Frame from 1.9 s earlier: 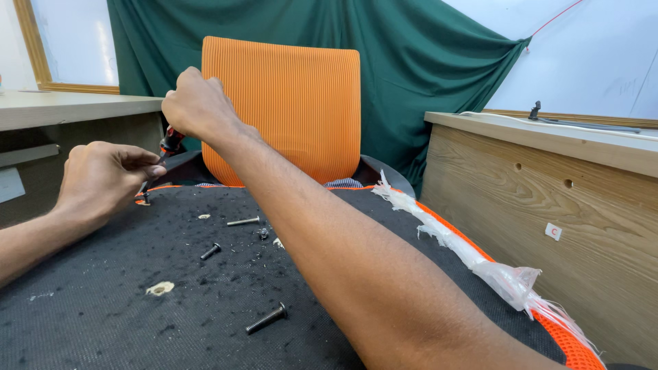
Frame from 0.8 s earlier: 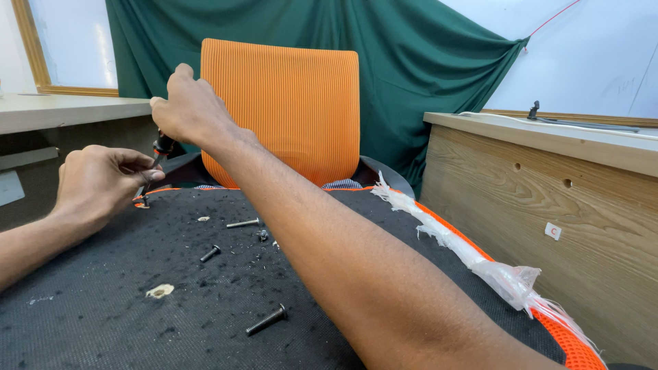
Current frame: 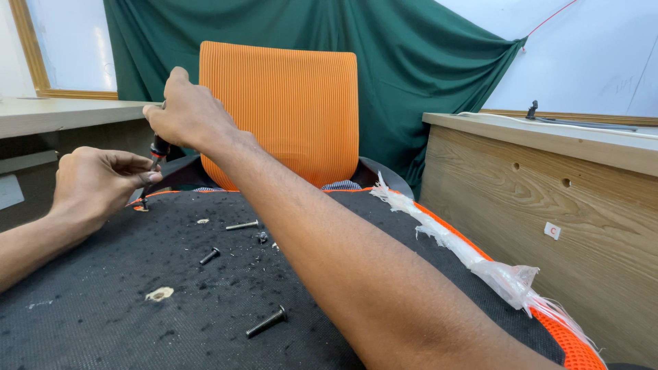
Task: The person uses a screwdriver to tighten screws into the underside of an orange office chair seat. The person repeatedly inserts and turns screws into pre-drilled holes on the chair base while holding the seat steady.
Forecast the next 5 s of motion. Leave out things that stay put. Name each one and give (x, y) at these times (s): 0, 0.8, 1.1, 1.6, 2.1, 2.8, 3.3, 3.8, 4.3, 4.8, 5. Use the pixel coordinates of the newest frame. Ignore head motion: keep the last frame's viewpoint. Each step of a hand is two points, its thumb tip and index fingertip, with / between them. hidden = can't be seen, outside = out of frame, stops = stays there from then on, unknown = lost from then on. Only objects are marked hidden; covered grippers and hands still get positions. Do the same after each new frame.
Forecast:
red and black screwdriver: (160, 146) (162, 147) (162, 146) (161, 144) (163, 143) (162, 144) (165, 152) (178, 163) (156, 157) (149, 144) (156, 142)
dark metal screw: (143, 203) (144, 204) (144, 203) (143, 204) (143, 203) (144, 204) (136, 212) (136, 214) (137, 217) (129, 203) (132, 203)
left hand: (155, 180)/(150, 167) (155, 181)/(147, 168) (160, 183)/(147, 169) (153, 178)/(149, 165) (159, 174)/(158, 162) (163, 179)/(144, 171) (156, 181)/(162, 177) (151, 197)/(164, 187) (154, 194)/(144, 188) (156, 185)/(130, 180) (153, 181)/(147, 177)
right hand: (149, 109)/(177, 93) (154, 105)/(185, 89) (156, 103)/(185, 88) (148, 90)/(180, 96) (145, 93)/(179, 100) (144, 102)/(179, 98) (159, 115)/(193, 118) (175, 121)/(201, 146) (140, 116)/(174, 125) (132, 99)/(166, 105) (136, 99)/(167, 100)

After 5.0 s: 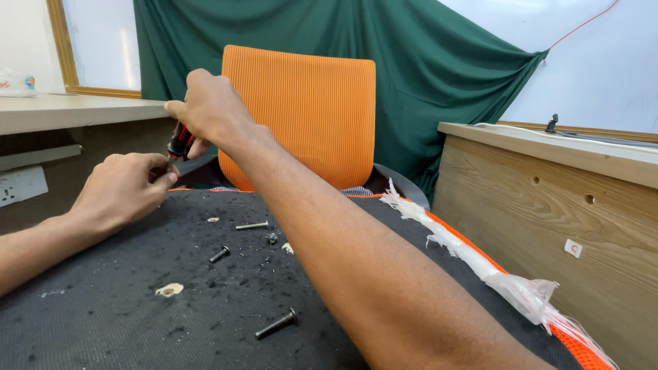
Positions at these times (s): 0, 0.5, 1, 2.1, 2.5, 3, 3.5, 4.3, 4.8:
red and black screwdriver: (179, 144) (186, 151) (169, 147) (177, 148) (176, 149) (180, 150) (184, 149) (207, 151) (196, 142)
left hand: (174, 182)/(168, 178) (180, 188)/(168, 178) (172, 181)/(164, 177) (172, 186)/(158, 177) (170, 186)/(167, 177) (173, 186)/(167, 176) (174, 190)/(161, 178) (163, 205)/(161, 193) (111, 154)/(143, 181)
right hand: (164, 103)/(192, 105) (169, 116)/(201, 101) (157, 92)/(192, 95) (168, 105)/(203, 101) (169, 109)/(200, 101) (173, 110)/(204, 107) (181, 104)/(207, 108) (212, 105)/(228, 121) (206, 96)/(225, 111)

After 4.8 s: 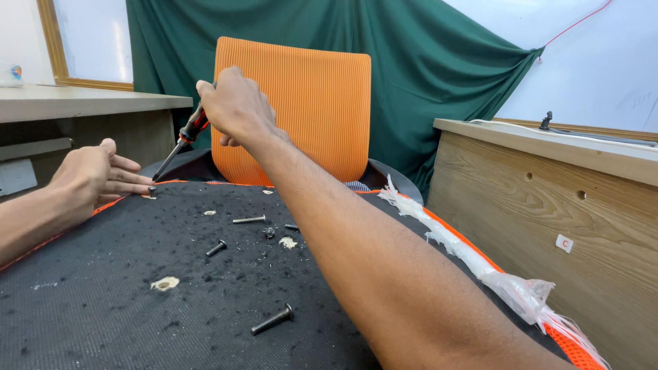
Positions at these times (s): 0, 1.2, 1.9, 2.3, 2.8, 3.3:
red and black screwdriver: (191, 129) (169, 132) (154, 124) stops
left hand: (103, 142)/(136, 170) (137, 175)/(151, 174) (156, 158)/(156, 151) (158, 162)/(149, 155) (162, 160)/(151, 153) (169, 159)/(150, 159)
right hand: (201, 82)/(220, 99) (164, 87)/(182, 79) (145, 81)/(155, 55) (137, 71)/(152, 53) (147, 85)/(168, 66) (143, 96)/(165, 106)

